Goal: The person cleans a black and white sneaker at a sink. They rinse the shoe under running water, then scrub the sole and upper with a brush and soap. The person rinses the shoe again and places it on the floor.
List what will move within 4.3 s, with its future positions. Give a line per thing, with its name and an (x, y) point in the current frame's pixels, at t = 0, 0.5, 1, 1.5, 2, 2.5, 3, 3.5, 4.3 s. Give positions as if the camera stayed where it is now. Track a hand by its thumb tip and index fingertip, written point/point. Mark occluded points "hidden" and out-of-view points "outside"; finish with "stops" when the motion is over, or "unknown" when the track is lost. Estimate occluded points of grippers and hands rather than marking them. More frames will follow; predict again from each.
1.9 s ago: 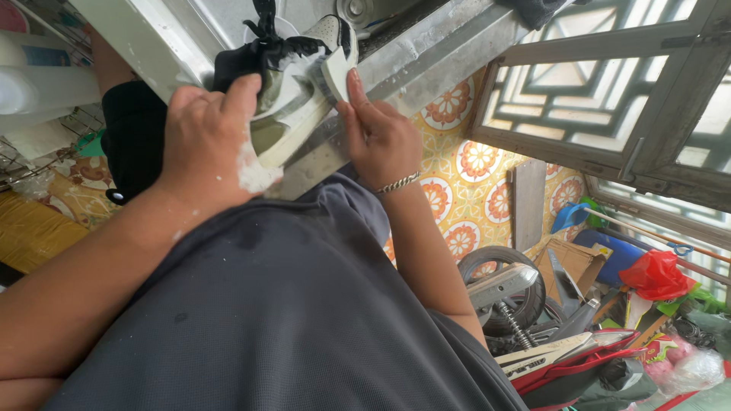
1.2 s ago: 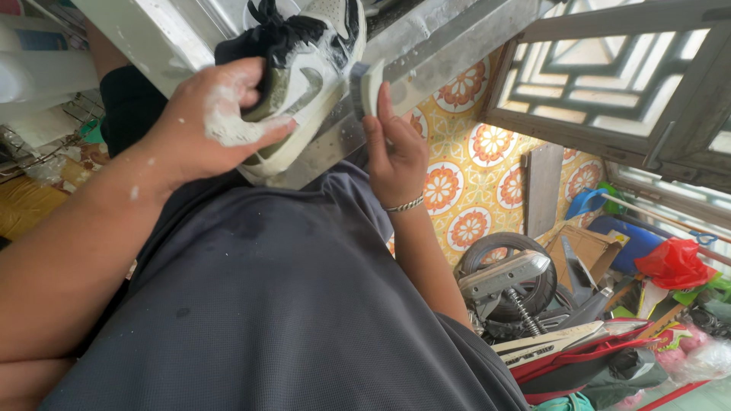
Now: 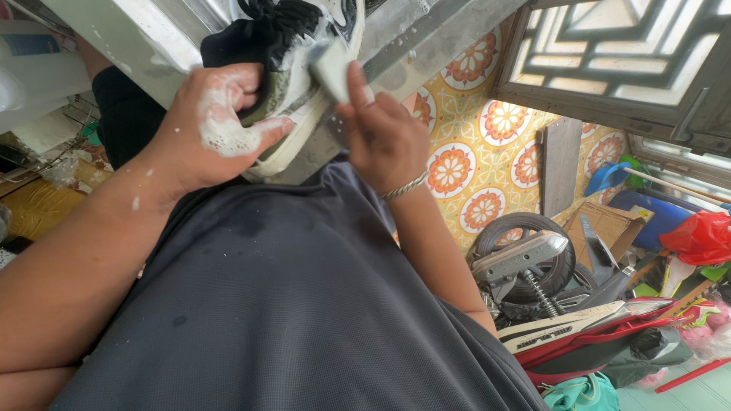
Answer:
black, white and olive sneaker: (292, 78) (294, 77) (293, 69) (295, 73) (292, 65) (292, 67) (294, 62) (296, 53) (293, 68)
white scrub brush: (335, 75) (337, 99) (301, 129) (356, 87) (295, 124) (325, 77) (340, 69) (292, 101) (366, 63)
left hand: (289, 124)/(291, 90) (287, 127)/(290, 94) (279, 127)/(286, 83) (281, 125)/(287, 85) (289, 140)/(261, 101) (294, 146)/(264, 109) (297, 142)/(276, 99) (301, 144)/(272, 103) (282, 135)/(275, 93)
right hand: (343, 106)/(350, 64) (344, 133)/(351, 94) (325, 152)/(298, 93) (352, 116)/(379, 62) (330, 140)/(320, 98) (335, 114)/(337, 63) (332, 111)/(339, 59) (316, 134)/(317, 81) (359, 106)/(366, 55)

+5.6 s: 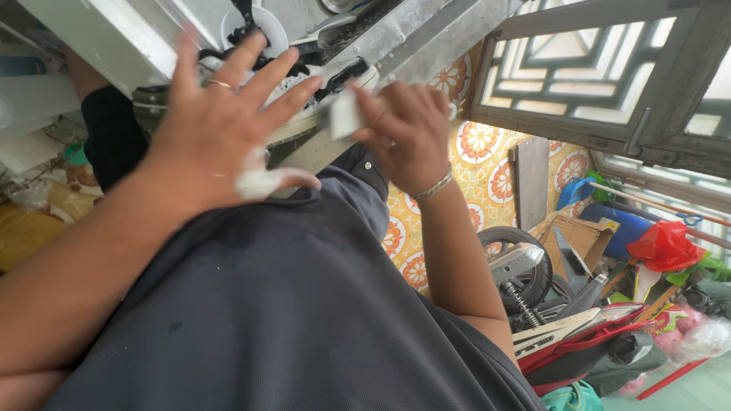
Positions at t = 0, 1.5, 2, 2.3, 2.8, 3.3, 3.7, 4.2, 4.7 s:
black, white and olive sneaker: (260, 112) (264, 107) (265, 106) (268, 100) (264, 105) (263, 101) (261, 102) (261, 95) (263, 94)
white scrub brush: (351, 114) (394, 77) (361, 105) (357, 112) (357, 118) (396, 93) (381, 98) (375, 95) (344, 108)
left hand: (300, 169)/(312, 82) (313, 147)/(323, 81) (314, 148)/(324, 84) (308, 148)/(329, 89) (311, 148)/(329, 87) (312, 141)/(321, 78) (308, 146)/(323, 87) (309, 138)/(315, 75) (307, 135)/(315, 74)
right hand: (354, 135)/(354, 88) (386, 102)/(387, 65) (373, 118)/(374, 80) (369, 126)/(372, 87) (366, 140)/(371, 104) (380, 115)/(394, 76) (375, 121)/(388, 86) (372, 110)/(385, 72) (352, 132)/(361, 95)

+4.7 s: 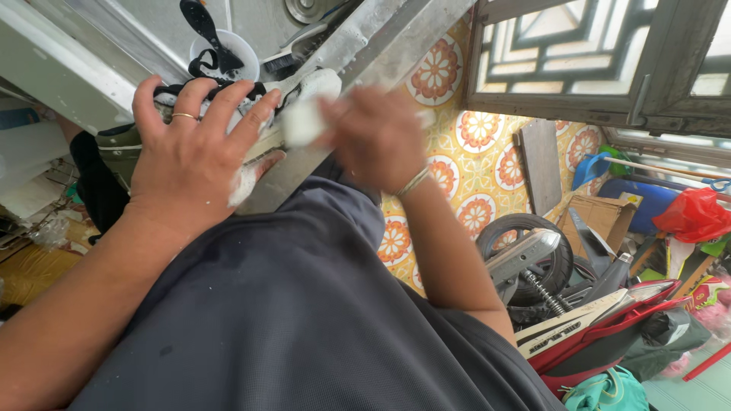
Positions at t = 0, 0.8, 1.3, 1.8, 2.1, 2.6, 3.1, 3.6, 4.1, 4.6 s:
black, white and olive sneaker: (223, 120) (215, 125) (251, 103) (246, 105) (244, 107) (234, 119) (215, 136) (205, 133) (197, 133) (193, 141)
white scrub brush: (308, 121) (414, 116) (317, 170) (349, 135) (347, 140) (289, 170) (277, 174) (284, 146) (241, 201) (264, 133)
left hand: (274, 153)/(272, 94) (318, 138)/(316, 98) (319, 160)/(320, 107) (313, 168)/(306, 117) (311, 169)/(295, 119) (275, 179)/(257, 129) (253, 196)/(230, 149) (228, 195)/(211, 166) (217, 212)/(196, 175) (212, 224)/(187, 181)
right hand: (321, 144)/(323, 107) (431, 131)/(413, 105) (361, 143)/(378, 151) (370, 112)/(381, 121) (364, 117)/(377, 124) (314, 140)/(323, 133) (296, 154)/(307, 153) (293, 122)/(309, 126) (271, 166)/(279, 163) (269, 118)/(284, 124)

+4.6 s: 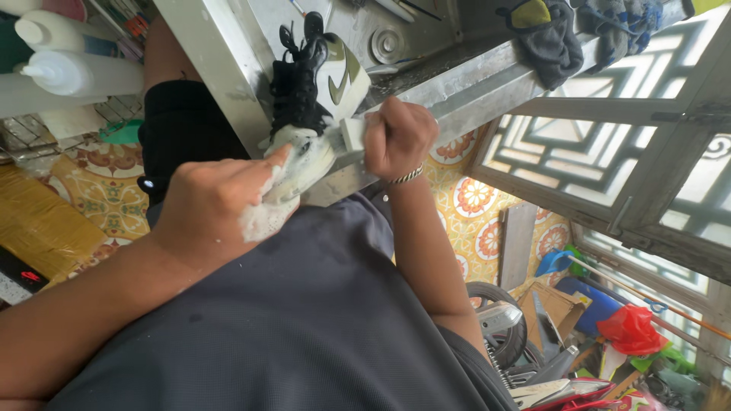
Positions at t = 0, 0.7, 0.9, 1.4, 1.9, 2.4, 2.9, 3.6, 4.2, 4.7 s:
black, white and olive sneaker: (311, 120) (301, 134) (283, 142) (264, 151) (266, 150) (265, 149) (269, 150) (269, 146) (258, 145) (236, 84)
white scrub brush: (356, 134) (340, 135) (353, 114) (310, 143) (366, 97) (320, 134) (363, 99) (359, 91) (359, 116) (365, 120)
left hand: (295, 196)/(292, 152) (270, 220)/(266, 171) (249, 233)/(240, 181) (212, 243)/(205, 189) (214, 244)/(210, 191) (217, 242)/(210, 194) (216, 242)/(207, 192) (219, 241)/(212, 196) (192, 219)/(190, 175) (257, 131)/(296, 52)
right hand: (367, 123)/(377, 132) (355, 123)/(368, 132) (367, 100)/(380, 107) (342, 118)/(354, 120) (377, 81)/(388, 89) (347, 114)/(358, 113) (371, 86)/(385, 87) (367, 82)/(378, 84) (374, 102)/(388, 105) (380, 109)/(384, 121)

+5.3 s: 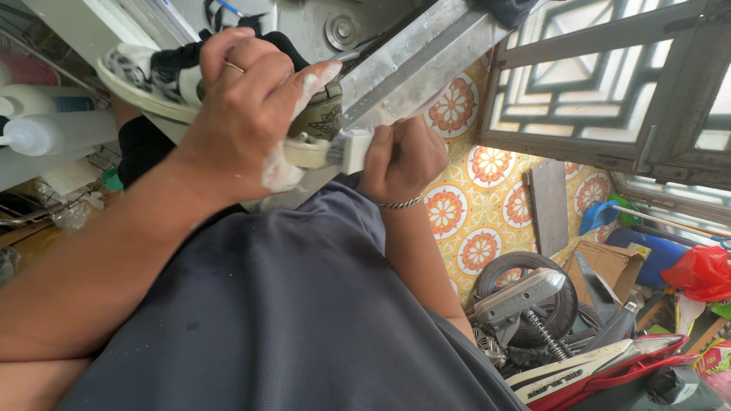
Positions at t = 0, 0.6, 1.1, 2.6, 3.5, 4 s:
black, white and olive sneaker: (223, 97) (244, 100) (303, 105) (322, 112) (314, 103) (301, 107)
white scrub brush: (355, 151) (377, 143) (415, 134) (404, 139) (396, 144) (333, 163)
left hand: (316, 133)/(330, 65) (341, 145)/(339, 70) (342, 153)/(323, 76) (349, 158)/(359, 131) (349, 146)/(344, 94) (334, 150)/(317, 71)
right hand: (383, 124)/(389, 142) (403, 122)/(411, 142) (413, 156)/(417, 136) (401, 164)/(406, 144) (386, 166)/(403, 128) (348, 180)/(359, 139)

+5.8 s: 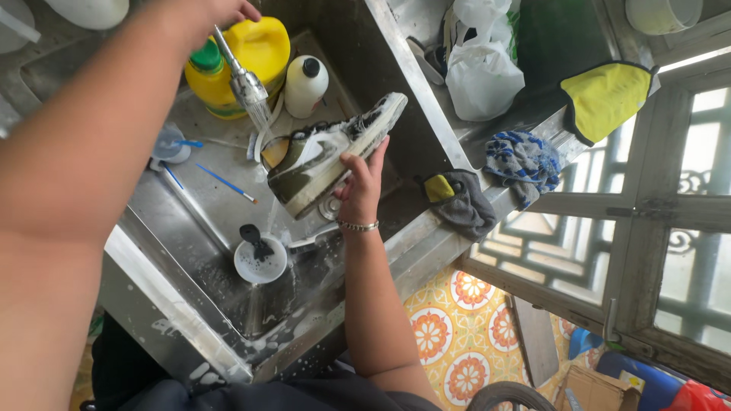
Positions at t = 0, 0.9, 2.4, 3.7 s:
black, white and olive sneaker: (333, 154) (287, 163) (295, 160) (339, 121)
left hand: (254, 3)/(250, 9) (255, 127)/(278, 125) (278, 105)/(277, 114) (276, 110)/(300, 119)
right hand: (347, 161)/(385, 137) (269, 209)/(317, 151) (301, 143)/(300, 138) (382, 118)/(372, 113)

